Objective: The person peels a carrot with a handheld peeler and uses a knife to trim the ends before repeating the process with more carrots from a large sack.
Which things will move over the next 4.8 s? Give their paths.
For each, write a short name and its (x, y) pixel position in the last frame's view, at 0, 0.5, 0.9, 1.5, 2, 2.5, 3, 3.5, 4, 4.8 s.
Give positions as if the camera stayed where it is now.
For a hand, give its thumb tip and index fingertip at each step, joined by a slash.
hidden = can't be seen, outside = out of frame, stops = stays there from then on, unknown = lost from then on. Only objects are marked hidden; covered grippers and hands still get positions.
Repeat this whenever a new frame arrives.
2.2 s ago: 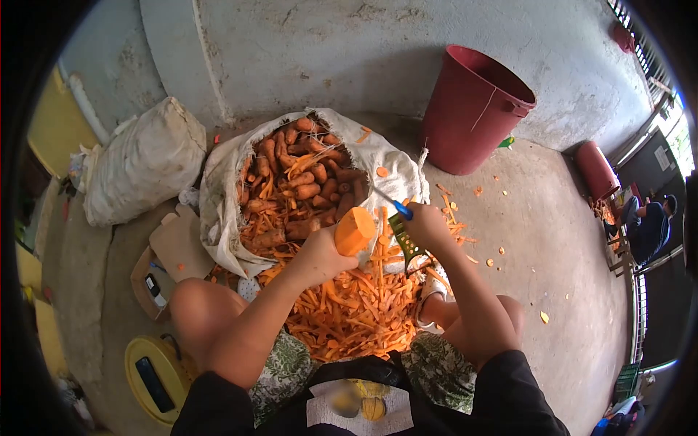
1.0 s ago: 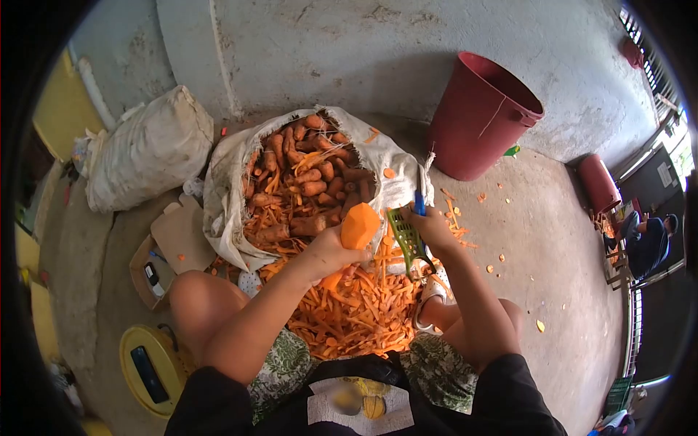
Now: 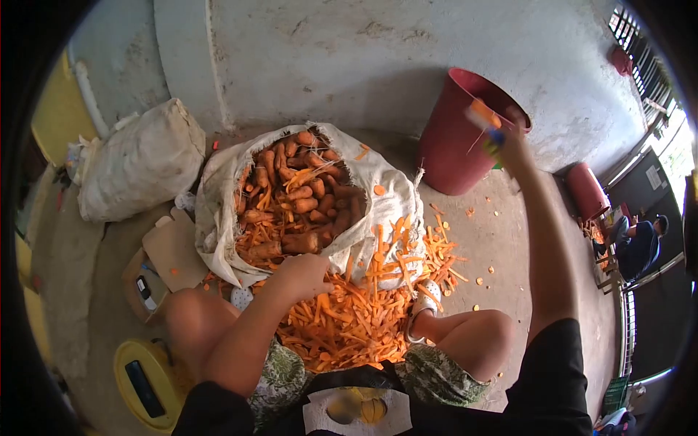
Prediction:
green handheld peeler: (496, 149) (431, 261) (435, 273) (446, 270) (441, 242) (448, 246) (437, 238) (381, 256) (413, 224) (378, 253)
blue-handled knife: (489, 130) (426, 233) (415, 250) (431, 249) (432, 223) (439, 220) (466, 204) (416, 215) (452, 206) (420, 219)
large thick carrot: (342, 220) (342, 220) (342, 220) (342, 220) (344, 214) (351, 175) (379, 257) (366, 287) (369, 285) (363, 292)
left hand: (330, 286)/(321, 270) (337, 287)/(330, 270) (341, 262)/(334, 260) (332, 227)/(328, 224) (337, 218)/(334, 219) (347, 155)/(343, 148) (373, 230)/(382, 240) (364, 255)/(385, 259) (368, 263)/(386, 278) (365, 260)/(380, 272)
right hand: (485, 138)/(489, 136) (424, 241)/(425, 233) (424, 259)/(427, 258) (434, 257)/(436, 256) (437, 231)/(439, 227) (444, 230)/(446, 227) (445, 215)/(443, 223) (397, 226)/(391, 236) (429, 210)/(423, 218) (401, 227)/(397, 236)

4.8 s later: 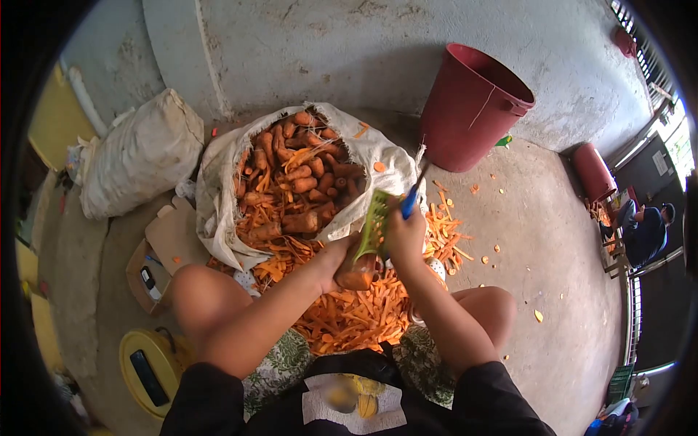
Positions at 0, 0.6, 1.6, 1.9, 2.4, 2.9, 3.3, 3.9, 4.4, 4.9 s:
green handheld peeler: (372, 227) (372, 229) (423, 197) (367, 237) (362, 237) (388, 213) (422, 199) (420, 197) (390, 210) (376, 220)
blue-handled knife: (414, 190) (412, 192) (462, 180) (399, 201) (396, 201) (430, 186) (456, 186) (454, 181) (419, 193) (409, 197)
large thick carrot: (357, 268) (358, 270) (366, 265) (359, 269) (356, 272) (351, 265) (364, 278) (366, 280) (360, 275) (357, 272)
left hand: (359, 235)/(376, 247) (362, 238)/(377, 248) (366, 242)/(378, 256) (357, 236)/(374, 248) (356, 239)/(372, 250) (353, 239)/(369, 251) (362, 247)/(375, 264) (365, 246)/(375, 265) (360, 250)/(373, 265) (360, 238)/(374, 255)
right hand: (394, 198)/(391, 209) (395, 202)/(391, 210) (439, 183)/(433, 189) (385, 207)/(384, 215) (384, 204)/(383, 214) (410, 189)/(403, 202) (438, 185)/(433, 195) (436, 182)/(431, 192) (412, 191)/(409, 195) (402, 196)/(400, 198)

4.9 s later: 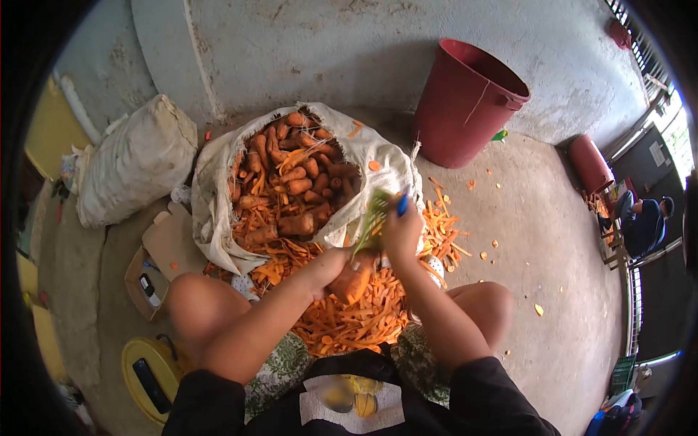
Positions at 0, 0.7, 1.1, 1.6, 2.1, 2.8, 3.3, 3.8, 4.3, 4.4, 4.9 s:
green handheld peeler: (372, 222) (405, 205) (357, 242) (361, 237) (416, 199) (408, 205) (378, 266) (353, 274) (368, 267) (370, 265) (372, 274)
blue-handled knife: (405, 198) (436, 188) (388, 207) (398, 194) (455, 176) (437, 173) (365, 230) (361, 221) (357, 211) (356, 218) (355, 240)
large thick carrot: (353, 276) (364, 277) (354, 278) (347, 273) (366, 275) (351, 265) (335, 237) (344, 240) (336, 246) (332, 235) (332, 231)
left hand: (356, 242)/(371, 258) (364, 250)/(376, 264) (358, 242)/(370, 253) (349, 240)/(367, 248) (364, 250)/(379, 265) (364, 258)/(363, 252) (344, 255)/(336, 236) (349, 247)/(350, 227) (337, 271)/(337, 237) (338, 263)/(338, 232) (340, 259)/(343, 240)
right hand: (398, 198)/(396, 200) (423, 189)/(419, 198) (377, 208)/(380, 215) (381, 204)/(380, 214) (433, 181)/(427, 189) (422, 189)/(418, 190) (365, 242)/(371, 242) (335, 245)/(328, 234) (354, 227)/(359, 229) (357, 234)/(363, 232) (366, 251)/(368, 242)

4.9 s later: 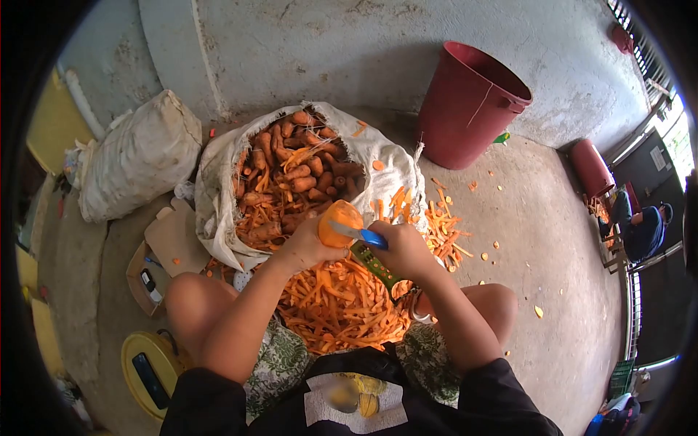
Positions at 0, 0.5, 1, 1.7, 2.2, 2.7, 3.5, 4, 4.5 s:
green handheld peeler: (377, 268) (383, 270) (393, 268) (385, 242) (370, 308) (500, 108) (417, 231) (441, 236) (445, 229)
blue-handled knife: (361, 234) (372, 241) (381, 237) (403, 195) (349, 272) (487, 79) (400, 206) (429, 212) (441, 207)
large thick carrot: (339, 225) (346, 235) (357, 242) (351, 239) (336, 279) (486, 68) hidden hidden hidden
left hand: (347, 252)/(350, 233) (350, 264)/(359, 241) (358, 274)/(366, 255) (350, 265)/(355, 233) (327, 295)/(325, 270) (315, 279)/(310, 262) (313, 230)/(312, 234) (349, 195)/(344, 197) (352, 180)/(355, 186)
right hand: (372, 245)/(374, 236) (381, 246)/(379, 236) (385, 243)/(382, 232) (382, 216)/(375, 217) (349, 292)/(354, 294) (491, 96)/(497, 86) (408, 213)/(411, 211) (432, 219)/(435, 220) (440, 213)/(443, 213)

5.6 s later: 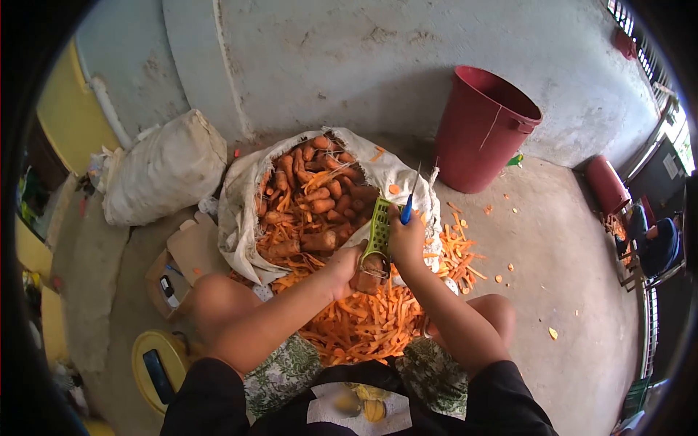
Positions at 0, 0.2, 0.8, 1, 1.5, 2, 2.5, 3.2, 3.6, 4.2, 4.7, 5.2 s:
green handheld peeler: (377, 233) (381, 237) (378, 233) (413, 205) (376, 237) (383, 229) (437, 200) (440, 199) (374, 244) (381, 234) (419, 204) (432, 202)
blue-handled knife: (410, 199) (415, 204) (410, 204) (442, 189) (406, 207) (420, 201) (471, 185) (470, 190) (403, 213) (422, 202) (460, 187) (458, 180)
long tapered carrot: (369, 277) (368, 277) (370, 270) (373, 270) (368, 273) (366, 270) (381, 277) (385, 284) (369, 276) (366, 272) (375, 266) (386, 279)
left hand: (367, 239)/(384, 247) (370, 242)/(387, 250) (366, 239)/(384, 249) (370, 251)/(385, 264) (366, 244)/(383, 253) (369, 240)/(385, 250) (378, 255)/(390, 270) (380, 261)/(388, 277) (369, 245)/(383, 251) (365, 240)/(381, 251) (376, 249)/(391, 264) (379, 258)/(394, 271)
right hand: (391, 205)/(392, 220) (397, 208)/(399, 222) (398, 202)/(397, 215) (431, 190)/(431, 200) (393, 206)/(395, 220) (404, 202)/(400, 213) (454, 184)/(448, 189) (453, 186)/(449, 194) (390, 213)/(391, 223) (400, 206)/(399, 218) (438, 188)/(432, 197) (447, 186)/(446, 195)

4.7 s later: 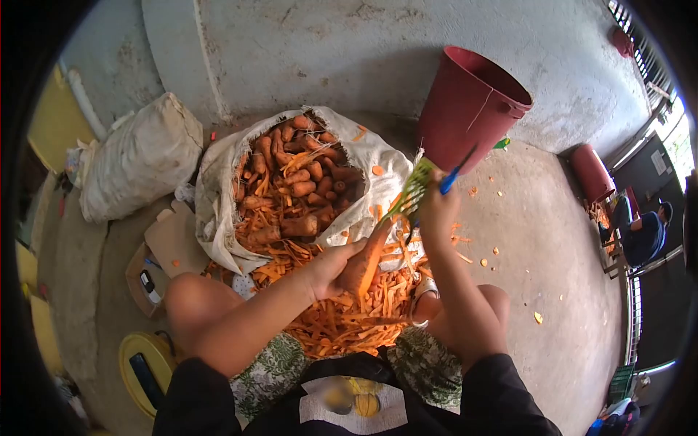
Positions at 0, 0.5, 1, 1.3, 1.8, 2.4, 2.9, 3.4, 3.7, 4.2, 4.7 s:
green handheld peeler: (411, 191) (425, 188) (372, 224) (418, 190) (412, 194) (407, 193) (370, 231) (384, 220) (398, 203) (389, 246) (382, 258)
blue-handled knife: (456, 173) (453, 165) (405, 193) (459, 174) (448, 176) (438, 179) (407, 195) (428, 189) (429, 189) (387, 210) (372, 220)
long tapered carrot: (365, 259) (377, 273) (360, 269) (362, 261) (369, 271) (365, 261) (359, 266) (356, 257) (368, 268) (346, 219) (349, 229)
left hand: (366, 241)/(382, 257) (368, 250)/(385, 263) (362, 246)/(374, 253) (362, 242)/(380, 254) (366, 249)/(381, 265) (362, 241)/(378, 253) (358, 233)/(375, 246) (358, 234)/(374, 244) (370, 244)/(381, 262) (352, 233)/(341, 229) (355, 243)/(345, 234)
right hand: (432, 173)/(426, 182) (441, 171)/(440, 180) (397, 191)/(397, 197) (437, 174)/(428, 183) (431, 177)/(426, 187) (426, 178)/(425, 188) (389, 200)/(387, 214) (405, 190)/(398, 202) (418, 185)/(415, 196) (383, 217)/(387, 219) (368, 234)/(370, 231)

